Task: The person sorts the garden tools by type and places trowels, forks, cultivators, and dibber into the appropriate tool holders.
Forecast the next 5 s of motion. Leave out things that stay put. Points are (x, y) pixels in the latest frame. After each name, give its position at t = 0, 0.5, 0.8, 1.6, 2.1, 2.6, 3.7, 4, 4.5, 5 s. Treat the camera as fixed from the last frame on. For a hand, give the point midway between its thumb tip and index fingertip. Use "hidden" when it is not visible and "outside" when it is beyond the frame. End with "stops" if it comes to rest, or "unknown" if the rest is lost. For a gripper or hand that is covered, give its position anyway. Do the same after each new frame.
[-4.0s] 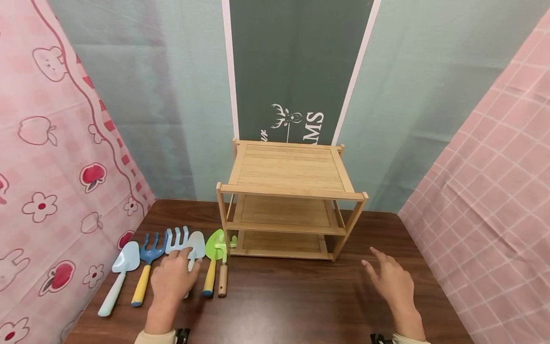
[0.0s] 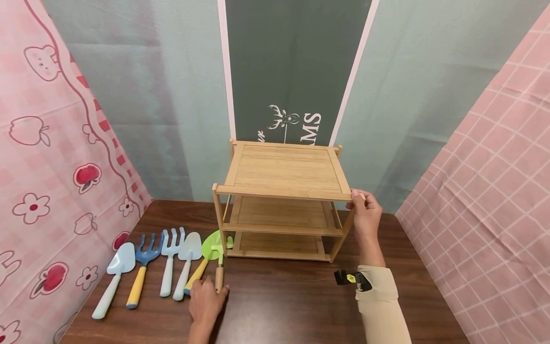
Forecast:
green hand rake with wooden handle: (220, 265) (221, 265) (219, 264) (215, 260) (215, 259) (211, 256) (200, 244) (196, 239) (191, 233) (189, 228)
left hand: (223, 292) (223, 295) (219, 291) (211, 277) (210, 277) (207, 273) (196, 264) (192, 262) (187, 257) (185, 253)

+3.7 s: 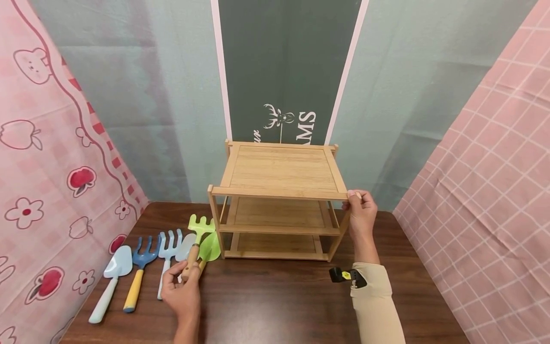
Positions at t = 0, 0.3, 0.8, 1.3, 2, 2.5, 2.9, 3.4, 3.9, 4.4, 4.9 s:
green hand rake with wooden handle: (196, 246) (192, 240) (186, 235) (184, 230) (179, 221) (185, 211) (189, 203) (197, 194) (207, 185) (212, 180) (219, 174)
left hand: (193, 266) (189, 264) (183, 259) (181, 255) (177, 249) (183, 240) (188, 231) (196, 222) (204, 210) (210, 199) (218, 191)

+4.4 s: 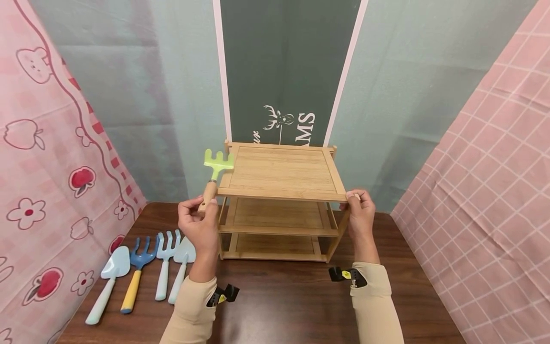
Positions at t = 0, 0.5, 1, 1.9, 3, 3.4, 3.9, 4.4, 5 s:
green hand rake with wooden handle: (213, 181) (220, 175) (226, 169) (233, 166) (239, 164) stops
left hand: (211, 200) (218, 192) (225, 184) (234, 174) (239, 182) (238, 186) (246, 189) (247, 206) (241, 227)

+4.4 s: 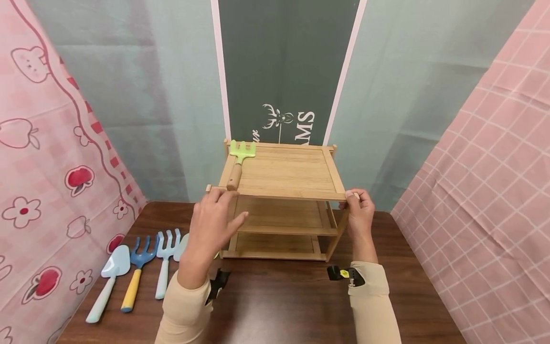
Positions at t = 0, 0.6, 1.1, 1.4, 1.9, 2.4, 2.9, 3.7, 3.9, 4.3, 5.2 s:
left hand: (246, 205) (240, 227) (233, 240) (232, 247) (226, 257) (219, 260) (212, 266) (201, 276) (198, 278) (194, 282) (192, 283)

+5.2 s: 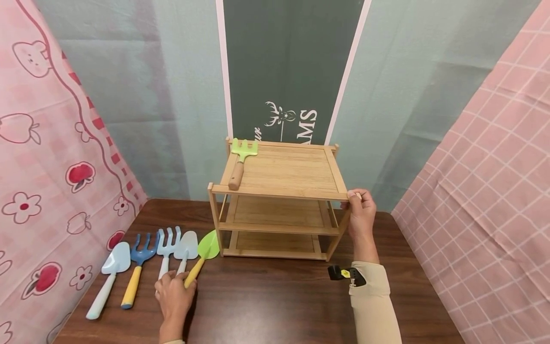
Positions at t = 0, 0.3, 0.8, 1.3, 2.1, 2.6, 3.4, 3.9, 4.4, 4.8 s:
green trowel with yellow handle: (201, 261) (201, 262) (202, 265) (203, 264) (192, 270) (193, 268) hidden hidden hidden hidden
left hand: (192, 281) (191, 278) (192, 276) (193, 277) (187, 288) (187, 293) (191, 304) (203, 303) (214, 290) (219, 278)

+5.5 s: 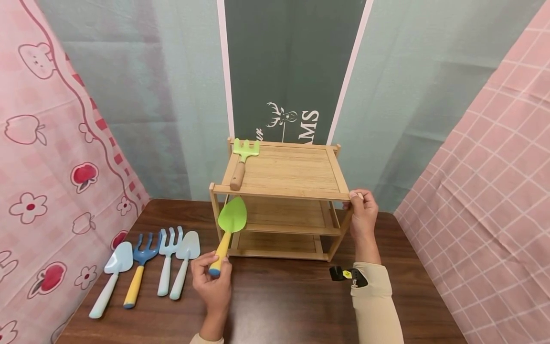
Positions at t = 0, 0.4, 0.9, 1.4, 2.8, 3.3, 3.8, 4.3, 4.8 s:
green trowel with yellow handle: (227, 235) (229, 226) (230, 220) (230, 213) (237, 208) stops
left hand: (225, 262) (230, 254) (231, 243) (232, 230) (241, 219) (240, 225) (242, 227) (242, 227) (238, 234)

